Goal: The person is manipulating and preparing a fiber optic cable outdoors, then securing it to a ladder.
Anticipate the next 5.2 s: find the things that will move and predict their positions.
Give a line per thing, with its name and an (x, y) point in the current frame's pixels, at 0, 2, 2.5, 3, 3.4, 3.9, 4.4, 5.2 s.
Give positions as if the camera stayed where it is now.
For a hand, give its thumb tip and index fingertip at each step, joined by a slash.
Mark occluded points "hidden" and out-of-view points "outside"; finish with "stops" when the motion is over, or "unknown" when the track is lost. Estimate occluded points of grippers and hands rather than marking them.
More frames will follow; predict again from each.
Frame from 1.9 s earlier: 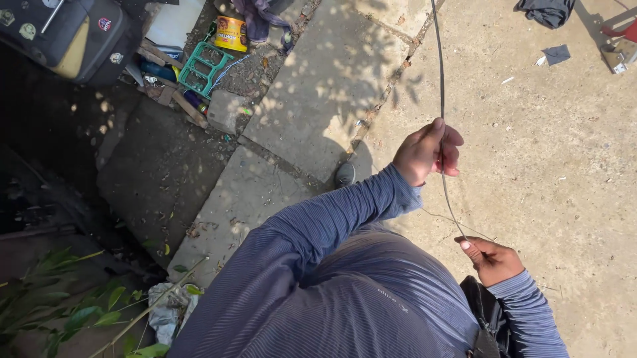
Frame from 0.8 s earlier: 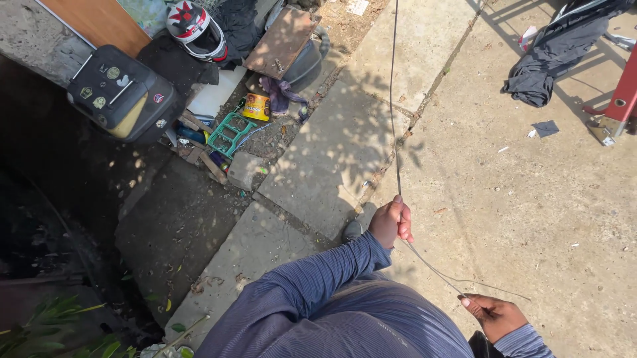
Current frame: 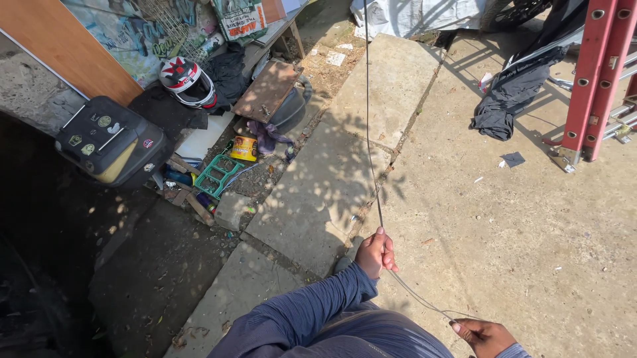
thin black fiber optic cable: (380, 214) (394, 142) (450, 236) (445, 240) (448, 231) (443, 219) (427, 224) (383, 218)
left hand: (379, 228)/(389, 247) (412, 202)/(421, 219) (449, 198)/(449, 199) (438, 201)/(448, 200) (435, 194)/(442, 194) (429, 172)/(420, 173) (362, 134)/(369, 131) (332, 151)/(330, 151)

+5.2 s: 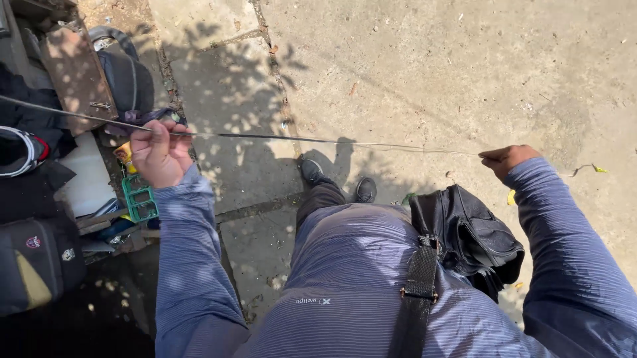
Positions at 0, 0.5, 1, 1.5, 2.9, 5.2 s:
thin black fiber optic cable: (279, 137) (333, 104) (337, 60) outside outside outside
left hand: (158, 125)/(157, 126) (358, 141)/(352, 142) (332, 158)/(325, 141) (229, 152)/(234, 150) (275, 129)/(271, 128) unknown
right hand: (486, 165)/(484, 158) (357, 130)/(354, 76) (352, 83)/(332, 90) (423, 8)/(409, 4) outside outside

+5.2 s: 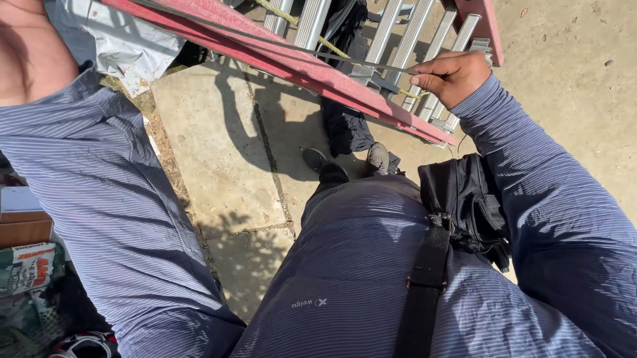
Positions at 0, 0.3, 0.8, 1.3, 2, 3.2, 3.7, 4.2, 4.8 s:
thin black fiber optic cable: (299, 50) (279, 60) (272, 60) (282, 68) (256, 82) (289, 146) (324, 143) (277, 146) (309, 146)
right hand: (413, 82)/(413, 71) (414, 91)/(409, 81) (412, 101)/(404, 95) (409, 109)/(407, 102) (410, 140)/(407, 133) (419, 156)/(414, 151) (402, 156)/(397, 149) (390, 154)/(385, 151) (395, 158)/(378, 156)

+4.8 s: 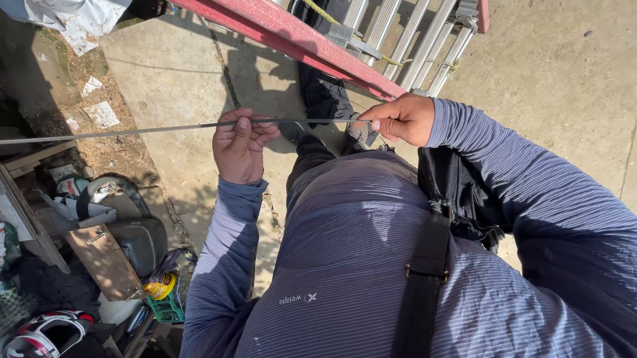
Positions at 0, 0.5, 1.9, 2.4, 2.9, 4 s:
thin black fiber optic cable: (279, 120) (245, 125) (283, 136) (277, 145) (276, 143) (270, 139)
left hand: (248, 119)/(253, 112) (239, 123)/(253, 126) (251, 143)/(247, 137) (241, 155)/(236, 149) (214, 159)/(210, 156) (253, 147)/(250, 142)
right hand: (374, 128)/(356, 124) (370, 133)/(354, 125) (394, 121)/(384, 109) (387, 125)/(377, 115) (390, 125)/(380, 114) (318, 130)/(307, 129)

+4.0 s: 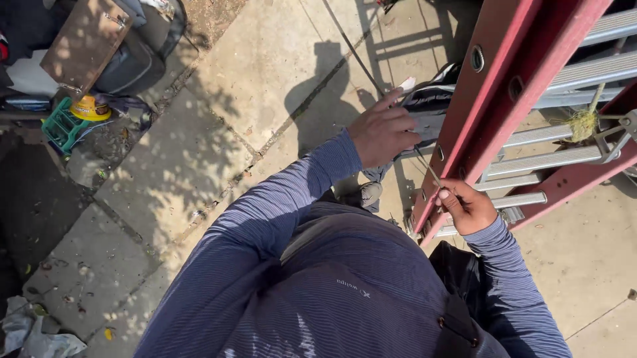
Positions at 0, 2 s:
thin black fiber optic cable: (418, 155) (291, 72)
right hand: (440, 197)/(435, 185) (300, 50)/(297, 43)

